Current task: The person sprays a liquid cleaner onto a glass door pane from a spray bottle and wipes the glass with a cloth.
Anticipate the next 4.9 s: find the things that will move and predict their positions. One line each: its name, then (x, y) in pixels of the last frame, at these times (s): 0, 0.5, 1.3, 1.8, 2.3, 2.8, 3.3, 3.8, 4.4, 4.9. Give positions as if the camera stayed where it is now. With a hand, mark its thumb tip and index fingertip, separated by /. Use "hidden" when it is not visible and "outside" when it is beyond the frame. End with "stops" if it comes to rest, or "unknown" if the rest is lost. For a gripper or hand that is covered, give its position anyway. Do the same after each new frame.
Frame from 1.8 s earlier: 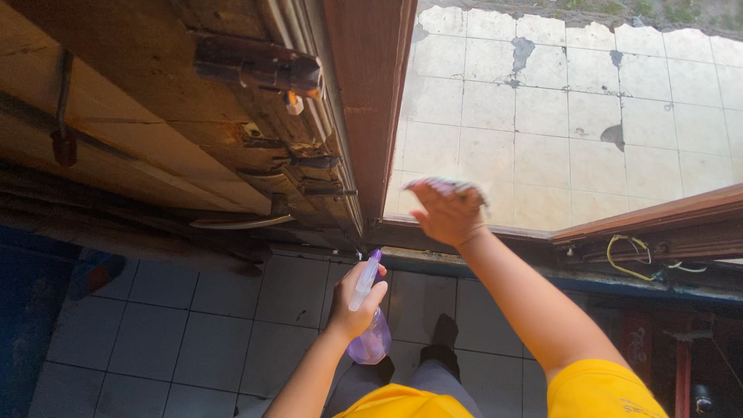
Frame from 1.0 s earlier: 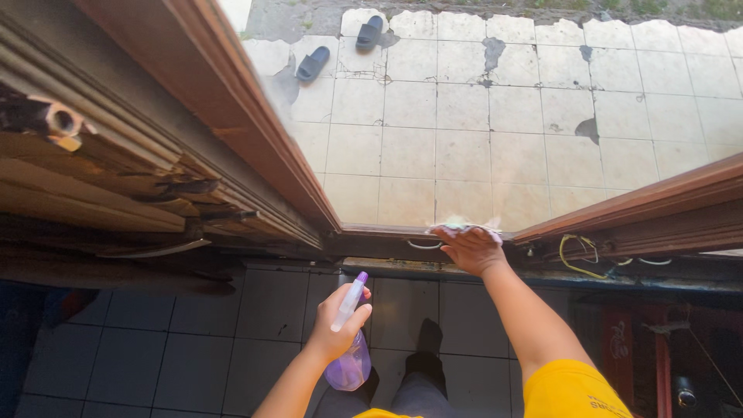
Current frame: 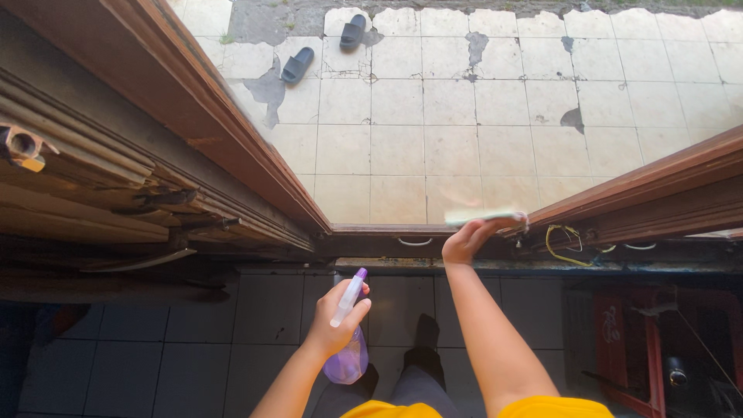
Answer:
purple spray bottle: (345, 337) (316, 346) (293, 356) (342, 347) (366, 338) (391, 347) (359, 341) (318, 341) (293, 332) (275, 344)
small wiping cloth: (490, 219) (460, 231) (396, 226) (480, 223) (624, 160) (451, 234) (474, 177) (403, 228) (432, 134) (370, 234)
left hand: (367, 304)/(366, 293) (337, 311)/(337, 298) (310, 321)/(309, 308) (360, 313)/(357, 299) (381, 302)/(377, 288) (405, 306)/(397, 293) (371, 300)/(363, 286) (330, 301)/(323, 287) (309, 294)/(306, 279) (291, 307)/(290, 295)
right hand: (476, 223)/(507, 210) (507, 236)/(478, 211) (423, 222)/(412, 198) (524, 224)/(509, 216) (545, 201)/(599, 149) (434, 266)/(421, 241) (433, 219)/(427, 180) (390, 258)/(372, 235) (371, 181)/(376, 130) (354, 254)/(342, 235)

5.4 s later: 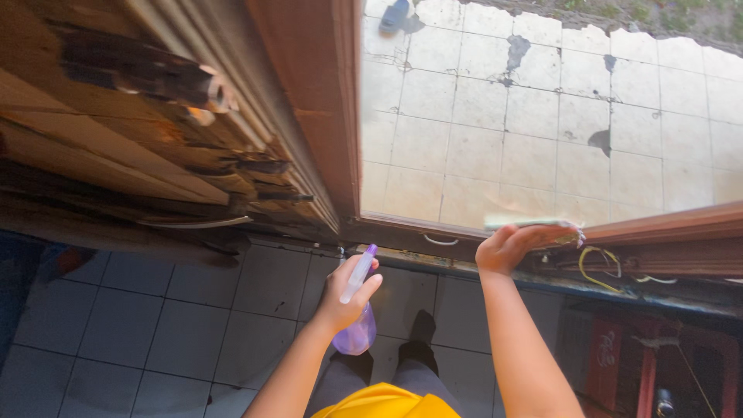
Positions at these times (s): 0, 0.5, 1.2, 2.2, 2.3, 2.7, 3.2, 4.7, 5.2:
purple spray bottle: (354, 311) (369, 318) (305, 330) (415, 343) (417, 340) (422, 344) (382, 345) outside outside
small wiping cloth: (540, 229) (497, 236) (391, 217) outside outside (478, 248) (532, 158) (624, 293) hidden
left hand: (376, 277)/(373, 263) (394, 287)/(391, 272) (322, 294)/(321, 283) (441, 311)/(436, 292) (445, 306)/(439, 289) (441, 307)/(434, 291) (397, 306)/(390, 289) (551, 416)/(546, 369) outside
right hand: (513, 225)/(561, 226) (543, 245)/(513, 205) (422, 211)/(414, 185) (716, 208)/outside (605, 210)/outside (453, 269)/(441, 248) (444, 200)/(456, 149) (561, 304)/(622, 278) unknown

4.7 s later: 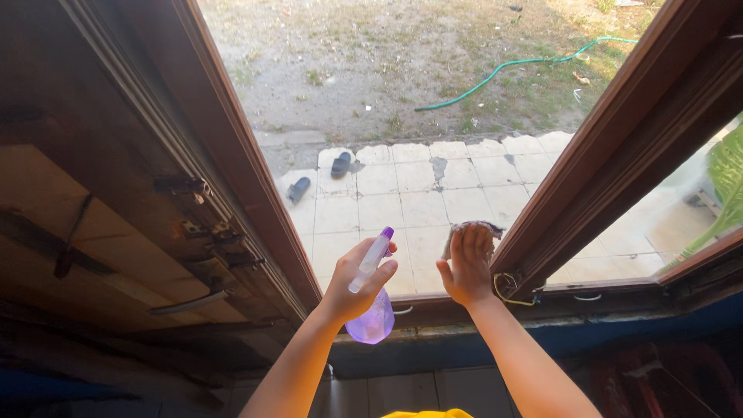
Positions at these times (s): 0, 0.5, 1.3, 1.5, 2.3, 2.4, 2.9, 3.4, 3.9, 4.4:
purple spray bottle: (369, 297) (376, 258) (332, 265) (323, 273) (296, 301) (282, 308) (243, 309) (250, 312) (318, 272) (355, 243)
small wiping cloth: (471, 236) outside (538, 52) outside (374, 191) (373, 116) (305, 95) (389, 199) (579, 8) (468, 230)
left hand: (393, 263)/(392, 248) (402, 220)/(402, 206) (340, 214)/(344, 203) (331, 224)/(337, 212) (308, 252)/(313, 243) (293, 259)/(299, 249) (254, 263)/(262, 252) (264, 265)/(272, 255) (335, 229)/(345, 217) (375, 189)/(381, 183)
right hand: (443, 258)/(465, 226) (586, 12)/outside (481, 84)/(513, 16) outside (359, 213)/(339, 190) (356, 145)/(343, 111) (291, 134)/(278, 80) (379, 226)/(360, 205) (525, 33)/outside (442, 244)/(451, 219)

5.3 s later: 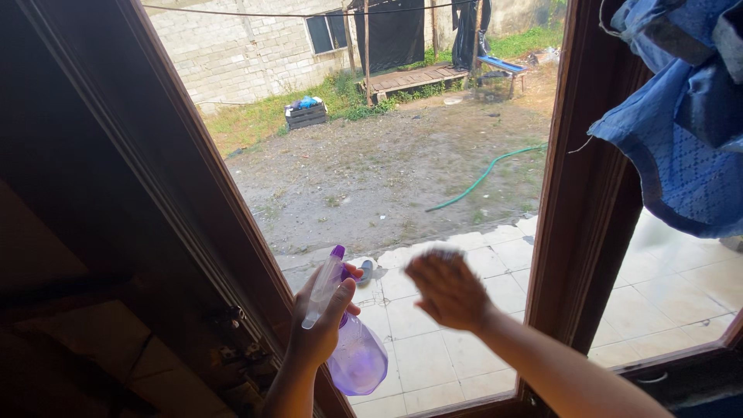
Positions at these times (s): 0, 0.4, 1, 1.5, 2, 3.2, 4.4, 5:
purple spray bottle: (351, 332) (317, 367) (274, 388) (250, 390) (235, 382) (343, 285) (176, 185) (220, 189)
small wiping cloth: (437, 265) (411, 255) (343, 254) (320, 213) (256, 157) (375, 154) outside (453, 132)
left hand: (349, 282)/(354, 274) (320, 309)/(327, 300) (272, 330)/(285, 319) (252, 330)/(266, 319) (230, 327)/(251, 311) (349, 228)/(358, 217) (142, 65)/(148, 21) (203, 83)/(208, 44)
right hand: (414, 301)/(406, 269) (394, 289)/(375, 262) (339, 300)/(316, 257) (322, 252)/(288, 222) (252, 207)/(228, 161) (357, 197)/(341, 160) outside (418, 161)/(425, 110)

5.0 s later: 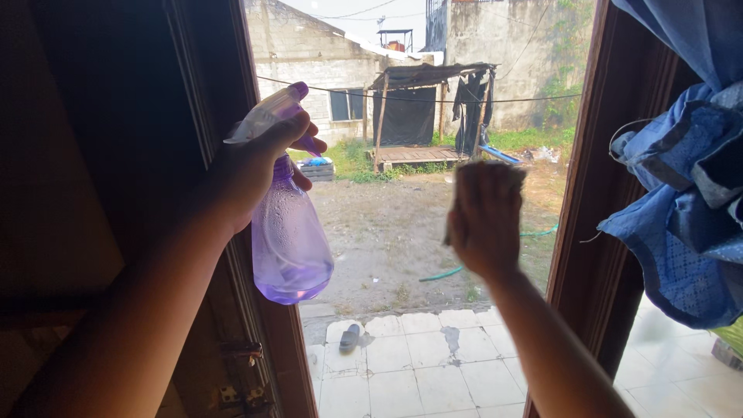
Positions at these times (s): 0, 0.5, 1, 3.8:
purple spray bottle: (288, 209) (335, 225) (344, 231) (143, 234)
small wiping cloth: (488, 192) (419, 147) (528, 164) hidden
left hand: (304, 121)/(304, 90) (351, 139)/(353, 115) (367, 153)/(368, 156) (138, 124)/(186, 110)
right hand: (452, 212)/(465, 169) (390, 185)/(391, 134) (491, 185)/(503, 141) unknown

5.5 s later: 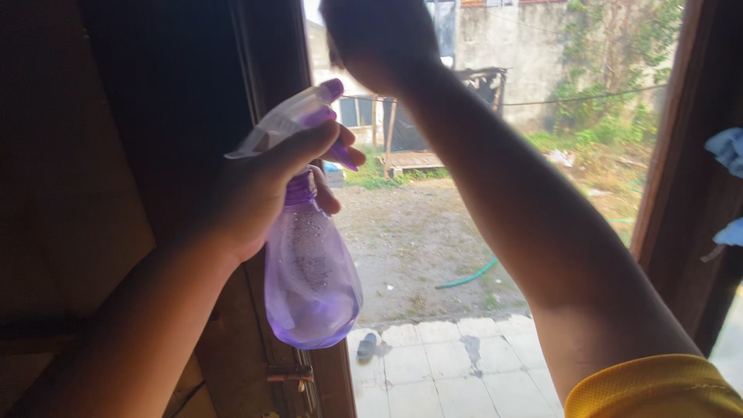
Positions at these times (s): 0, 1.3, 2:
purple spray bottle: (308, 230) outside outside
small wiping cloth: (360, 21) hidden (593, 321)
left hand: (328, 130)/(341, 96) (411, 399)/(417, 380) (497, 404)/(493, 394)

